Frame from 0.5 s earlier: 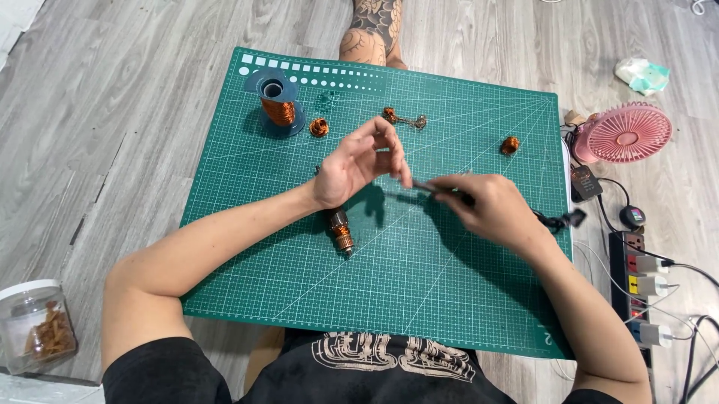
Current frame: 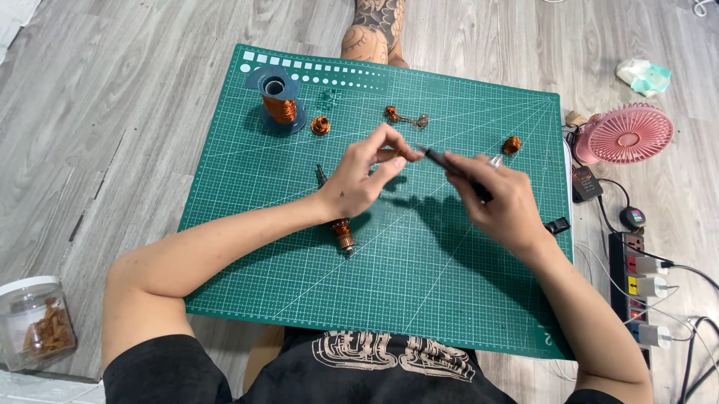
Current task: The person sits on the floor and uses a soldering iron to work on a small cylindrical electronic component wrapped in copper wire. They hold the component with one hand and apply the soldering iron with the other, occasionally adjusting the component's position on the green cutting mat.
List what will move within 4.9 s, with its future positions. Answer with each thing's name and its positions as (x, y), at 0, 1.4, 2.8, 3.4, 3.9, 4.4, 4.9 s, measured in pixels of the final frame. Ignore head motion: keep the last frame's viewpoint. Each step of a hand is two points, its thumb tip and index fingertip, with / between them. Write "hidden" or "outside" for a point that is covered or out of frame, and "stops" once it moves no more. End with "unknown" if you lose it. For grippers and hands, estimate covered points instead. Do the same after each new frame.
black soldering iron with wrapped cord: (472, 183) (497, 183) (462, 209) (479, 178) (481, 168) (477, 181) (477, 181)
left hand: (403, 159)/(407, 156) (391, 137)/(396, 141) (385, 158)/(400, 156) (412, 187)/(409, 180) (402, 174)/(406, 168) (399, 184)/(418, 171) (404, 166)/(399, 152)
right hand: (453, 176)/(447, 160) (481, 165)/(494, 155) (439, 210)/(436, 205) (460, 176)/(470, 161) (463, 167)/(464, 150) (422, 222)/(442, 135) (478, 162)/(467, 157)

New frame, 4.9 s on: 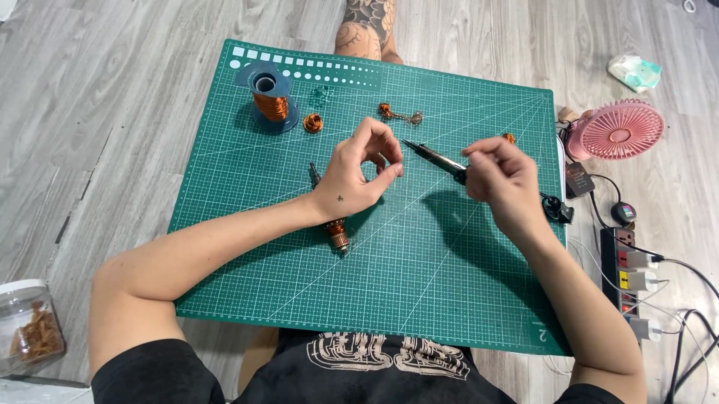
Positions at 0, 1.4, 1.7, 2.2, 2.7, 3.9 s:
cylindrical component wrapped in copper wire: (335, 227) (335, 227) (335, 227) (335, 227) (335, 227) (397, 196)
left hand: (399, 163)/(394, 147) (388, 153)/(377, 134) (389, 147)/(384, 135) (377, 132)/(379, 134) (394, 164)/(384, 172) (407, 203)/(405, 190)
right hand: (473, 158)/(462, 153) (621, 139)/(616, 132) (606, 134)/(604, 128) (525, 136)/(528, 127) (469, 152)/(484, 129) (424, 204)/(413, 163)

